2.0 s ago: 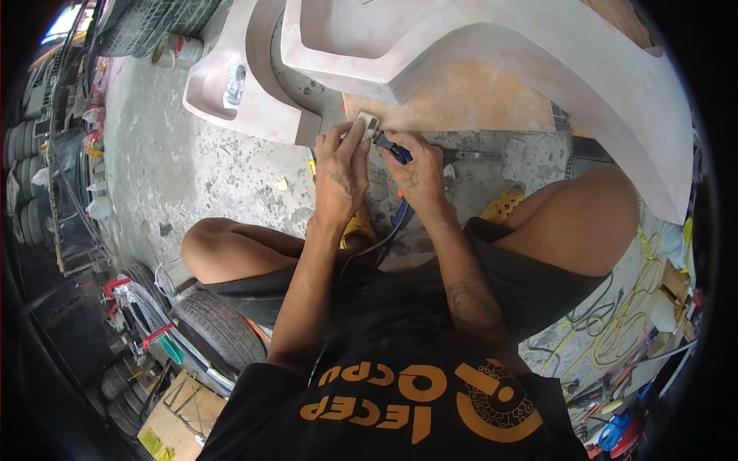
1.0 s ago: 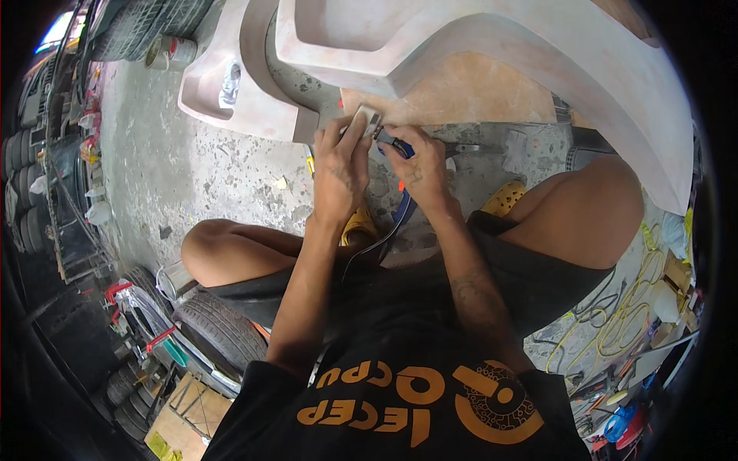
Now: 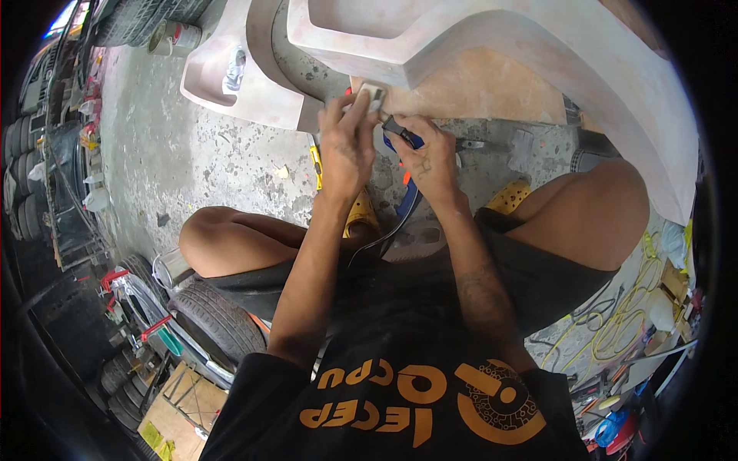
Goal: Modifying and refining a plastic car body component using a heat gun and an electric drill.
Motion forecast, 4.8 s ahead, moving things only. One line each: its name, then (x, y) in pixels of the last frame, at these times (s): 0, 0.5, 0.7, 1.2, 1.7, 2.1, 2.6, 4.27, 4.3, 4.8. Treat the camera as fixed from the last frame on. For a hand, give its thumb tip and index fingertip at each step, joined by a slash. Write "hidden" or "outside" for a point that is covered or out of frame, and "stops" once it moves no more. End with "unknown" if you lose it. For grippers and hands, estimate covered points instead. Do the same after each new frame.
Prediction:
off-white sanding block: (369, 100) (377, 106) (372, 115) (366, 115) (386, 112) (384, 118) (386, 107) (367, 122) (376, 121) (377, 128)
worn whitish sandpaper sheet: (377, 95) (385, 104) (380, 112) (376, 113) (395, 112) (393, 118) (395, 105) (375, 119) (384, 119) (385, 126)
left hand: (368, 120)/(367, 97) (377, 125)/(378, 101) (371, 132)/(373, 110) (367, 136)/(368, 108) (380, 132)/(388, 109) (379, 136)/(388, 115) (382, 128)/(387, 105) (370, 140)/(371, 116) (376, 139)/(377, 115) (380, 136)/(381, 113)
right hand: (391, 135)/(397, 119) (393, 132)/(399, 115) (390, 134)/(398, 117) (398, 139)/(410, 126) stops

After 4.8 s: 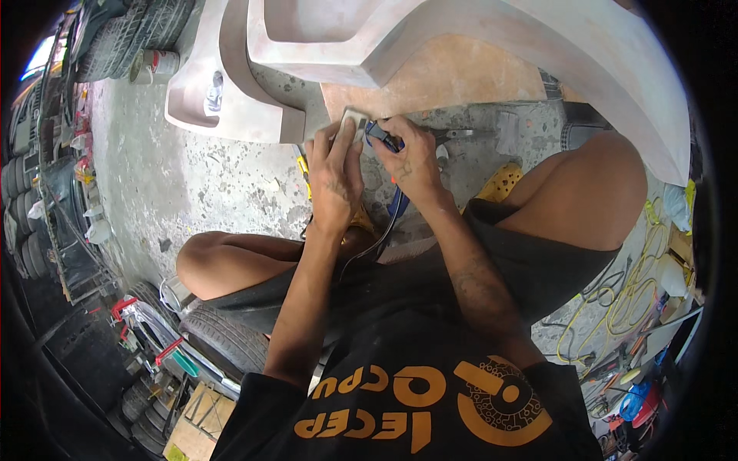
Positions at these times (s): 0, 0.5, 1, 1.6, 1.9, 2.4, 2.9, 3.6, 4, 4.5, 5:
off-white sanding block: (353, 127) (356, 103) (342, 104) (354, 108) (335, 114) (354, 100) (325, 153) (319, 222) (305, 269) (320, 269) (317, 262)
black power plug with cord: (381, 135) (382, 127) (381, 128) (381, 129) (380, 130) (381, 126) (385, 126) (394, 223) (385, 226) (412, 194) (402, 257)
worn whitish sandpaper sheet: (361, 123) (364, 98) (349, 98) (362, 103) (341, 108) (363, 95) (331, 148) (321, 205) (302, 244) (327, 235) (314, 230)
left hand: (357, 134)/(355, 110) (359, 126)/(356, 102) (346, 120)/(339, 95) (355, 136)/(354, 113) (339, 131)/(335, 108) (357, 127)/(356, 103) (320, 169)/(310, 129) (321, 223)/(287, 183) (286, 249)/(289, 206) (311, 263)/(333, 210) (271, 244)/(306, 196)
right hand: (372, 134)/(383, 118) (376, 134)/(384, 120) (373, 135)/(381, 122) (373, 137)/(384, 123) (373, 134)/(384, 124) (373, 138)/(384, 125) (378, 134)/(389, 121) (409, 157)/(374, 214) (415, 158)/(367, 226) (351, 214)/(358, 184) (364, 258)/(363, 256)

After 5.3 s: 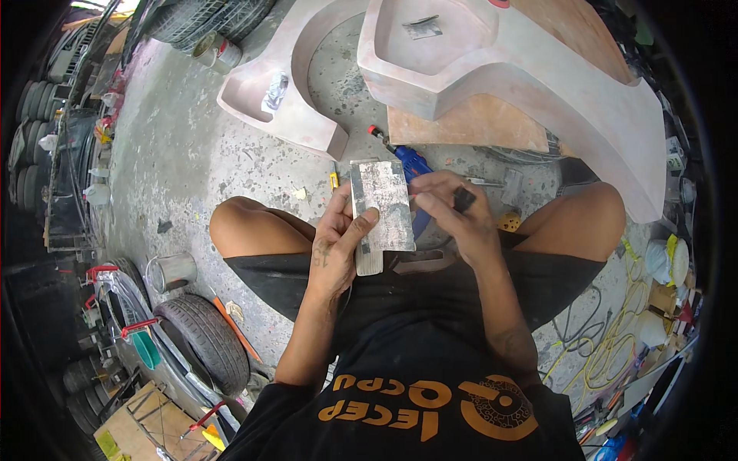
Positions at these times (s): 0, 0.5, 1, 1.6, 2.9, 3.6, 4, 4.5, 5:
off-white sanding block: (369, 230) (364, 210) (411, 214) (372, 191) (398, 227) (404, 255) (381, 233) (376, 131) (383, 131)
black power plug with cord: (462, 199) (450, 202) (460, 212) (466, 203) (452, 207) (467, 208) (436, 198) (410, 163) (412, 158)
worn whitish sandpaper sheet: (384, 205) (408, 216) (439, 207) (427, 199) hidden hidden hidden (472, 199) (472, 199)
small dark grey sandpaper piece: (422, 28) (422, 28) (422, 28) (422, 28) (415, 189) (422, 217) (394, 200) (378, 119) (383, 118)
left hand: (375, 214)/(370, 179) (389, 221)/(369, 192) (425, 233)/(417, 210) (401, 205)/(388, 186) (406, 199)/(409, 189) (393, 207)/(427, 213) (378, 208)/(396, 199) (384, 138)/(375, 121) (384, 141)/(381, 120)
right hand: (422, 200)/(420, 191) (424, 204)/(430, 203) (430, 214)/(436, 211) (438, 199)/(440, 195) (424, 200)/(433, 203) (432, 208)/(434, 200) (411, 197)/(424, 185) (410, 161)/(399, 159) (411, 153)/(403, 164)

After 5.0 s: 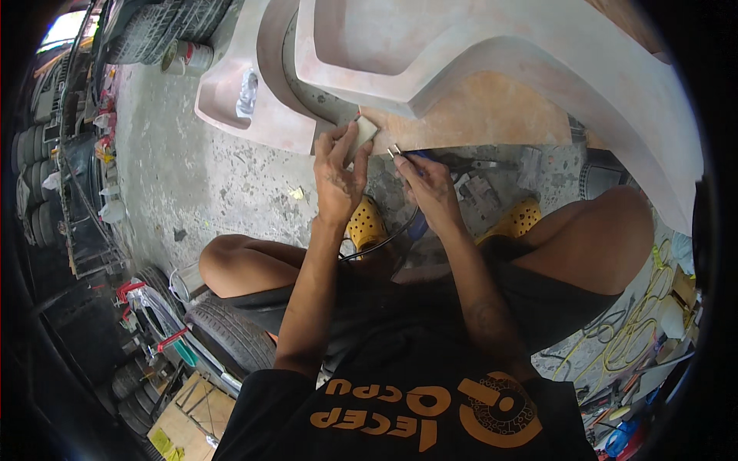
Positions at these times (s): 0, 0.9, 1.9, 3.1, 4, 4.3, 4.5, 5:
off-white sanding block: (361, 135) (385, 146) (370, 150) (399, 131) (392, 143) (393, 131) (365, 147) (391, 141)
small dark grey sandpaper piece: (356, 122) (385, 132) (366, 138) (397, 120) (387, 132) (387, 121) (361, 139) (387, 129)
left hand: (365, 145)/(356, 123) (387, 158)/(383, 136) (371, 165)/(367, 141) (393, 148)/(398, 129) (388, 157)/(390, 139) (392, 144)/(389, 127) (371, 160)/(366, 144) (389, 157)/(390, 139)

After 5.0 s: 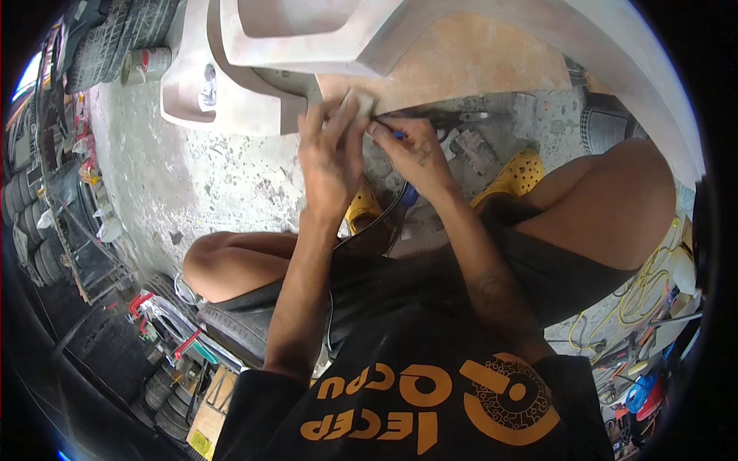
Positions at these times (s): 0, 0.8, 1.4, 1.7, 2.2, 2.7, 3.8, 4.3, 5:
off-white sanding block: (359, 106) (345, 116) (358, 94) (332, 130) (335, 122) (351, 119) (327, 133) (361, 96) (350, 113)
small dark grey sandpaper piece: (348, 95) (337, 106) (349, 82) (325, 114) (325, 111) (341, 107) (319, 120) (352, 84) (342, 102)
left hand: (360, 125)/(356, 104) (353, 128)/(345, 108) (361, 110)/(360, 87) (342, 139)/(330, 120) (341, 137)/(335, 115) (351, 139)/(350, 114) (329, 145)/(328, 125) (356, 122)/(359, 100) (349, 129)/(347, 109)

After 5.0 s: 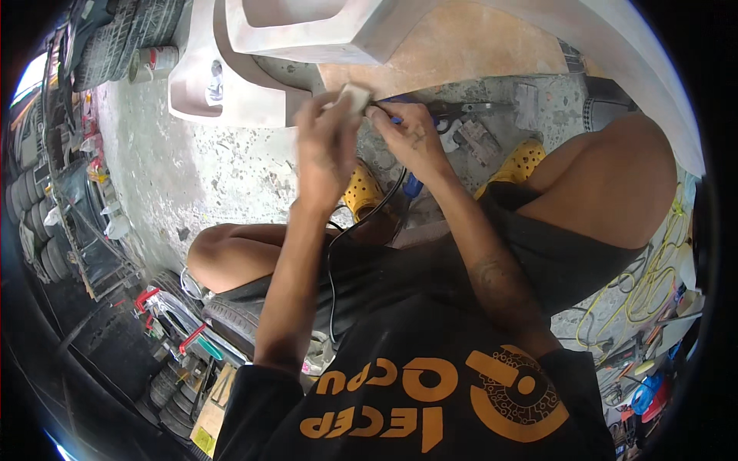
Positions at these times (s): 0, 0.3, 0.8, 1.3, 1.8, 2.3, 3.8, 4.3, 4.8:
off-white sanding block: (353, 99) (362, 81) (311, 121) (324, 119) (351, 98) (341, 91) (343, 103) (374, 82) (369, 86)
small dark grey sandpaper piece: (345, 89) (354, 70) (322, 116) (334, 115) (342, 86) (332, 81) (336, 86) (367, 68) (360, 73)
left hand: (352, 115)/(349, 95) (361, 98)/(363, 77) (315, 135)/(309, 120) (326, 132)/(315, 118) (347, 122)/(345, 96) (342, 115)/(338, 90) (344, 117)/(334, 93) (365, 109)/(371, 83) (364, 108)/(368, 81)

